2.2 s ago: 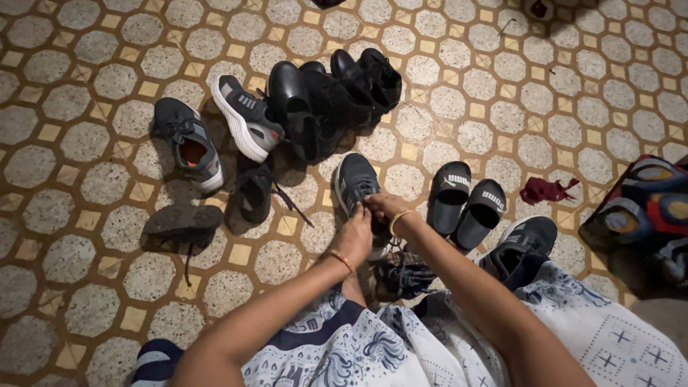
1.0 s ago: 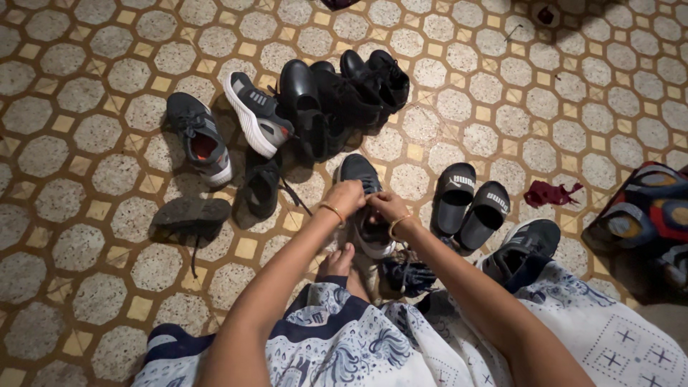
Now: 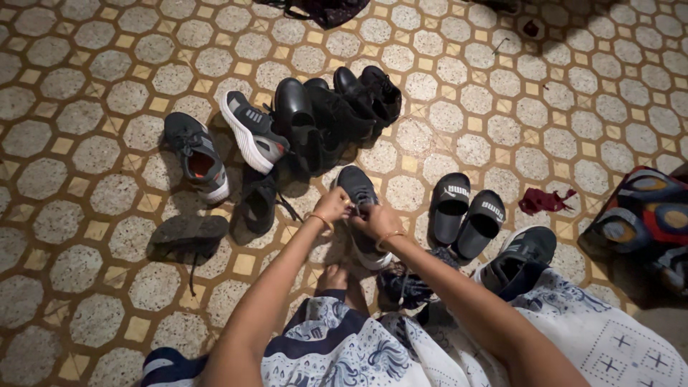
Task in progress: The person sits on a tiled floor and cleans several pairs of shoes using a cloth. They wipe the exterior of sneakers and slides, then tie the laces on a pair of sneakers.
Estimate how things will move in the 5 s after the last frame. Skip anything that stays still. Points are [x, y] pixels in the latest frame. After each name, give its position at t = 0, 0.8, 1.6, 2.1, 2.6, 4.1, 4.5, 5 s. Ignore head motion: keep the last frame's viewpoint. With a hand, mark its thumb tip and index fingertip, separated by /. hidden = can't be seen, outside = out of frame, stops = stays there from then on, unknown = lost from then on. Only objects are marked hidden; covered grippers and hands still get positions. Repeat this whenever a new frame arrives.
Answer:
dark grey lace-up sneaker with white sole: [361, 216] [362, 216] [362, 214] [359, 212] [361, 211] [349, 211] [349, 199] [345, 188]
left hand: [349, 200]/[348, 201] [355, 203]/[347, 204] [355, 208]/[352, 205] [359, 200]/[356, 204] [356, 196]/[357, 207] [338, 182]/[338, 194] [345, 198]/[345, 188] [344, 202]/[329, 164]
right hand: [354, 221]/[360, 209] [358, 211]/[362, 210] [361, 211]/[365, 209] [359, 208]/[369, 206] [359, 206]/[364, 205] [353, 203]/[366, 199] [356, 195]/[362, 183] [350, 200]/[363, 203]

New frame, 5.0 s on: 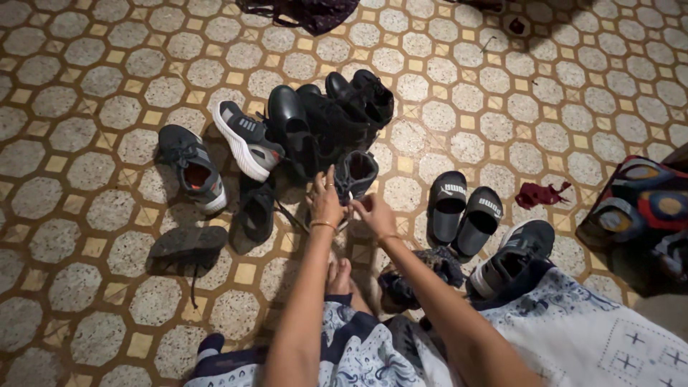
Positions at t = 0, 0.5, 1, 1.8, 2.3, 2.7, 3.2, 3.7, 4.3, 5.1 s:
left hand: [345, 205]/[329, 167] [346, 197]/[326, 171] [350, 199]/[322, 173] [355, 180]/[353, 182] [357, 180]/[355, 181] [358, 194]/[357, 187] [343, 173]/[340, 170] [353, 177]/[353, 168] [343, 161]/[343, 159] [337, 151]/[348, 160]
right hand: [352, 203]/[365, 205] [351, 194]/[357, 196] [370, 182]/[362, 191] [379, 185]/[374, 198] [399, 187]/[395, 203] [379, 187]/[385, 180] [369, 190]/[375, 183] [365, 182]/[365, 178] [358, 181]/[361, 182] [352, 187]/[351, 181]

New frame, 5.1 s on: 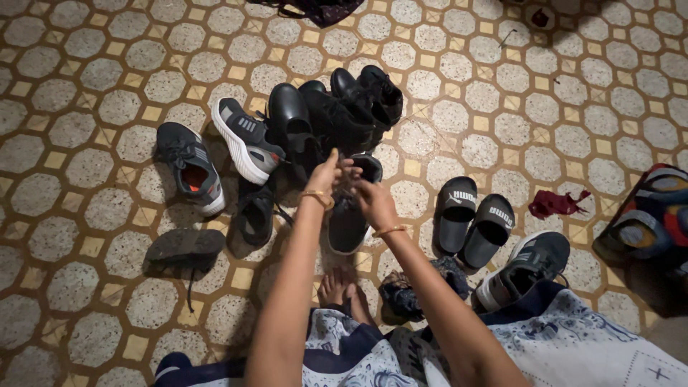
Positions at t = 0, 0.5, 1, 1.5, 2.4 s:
left hand: [339, 153]/[351, 163] [347, 162]/[354, 179] [351, 167]/[354, 182] [349, 179]/[355, 188] [315, 158]/[323, 162]
right hand: [353, 192]/[353, 186] [354, 180]/[353, 169] [354, 159]/[356, 161] [340, 149]/[348, 152] [364, 192]/[356, 182]

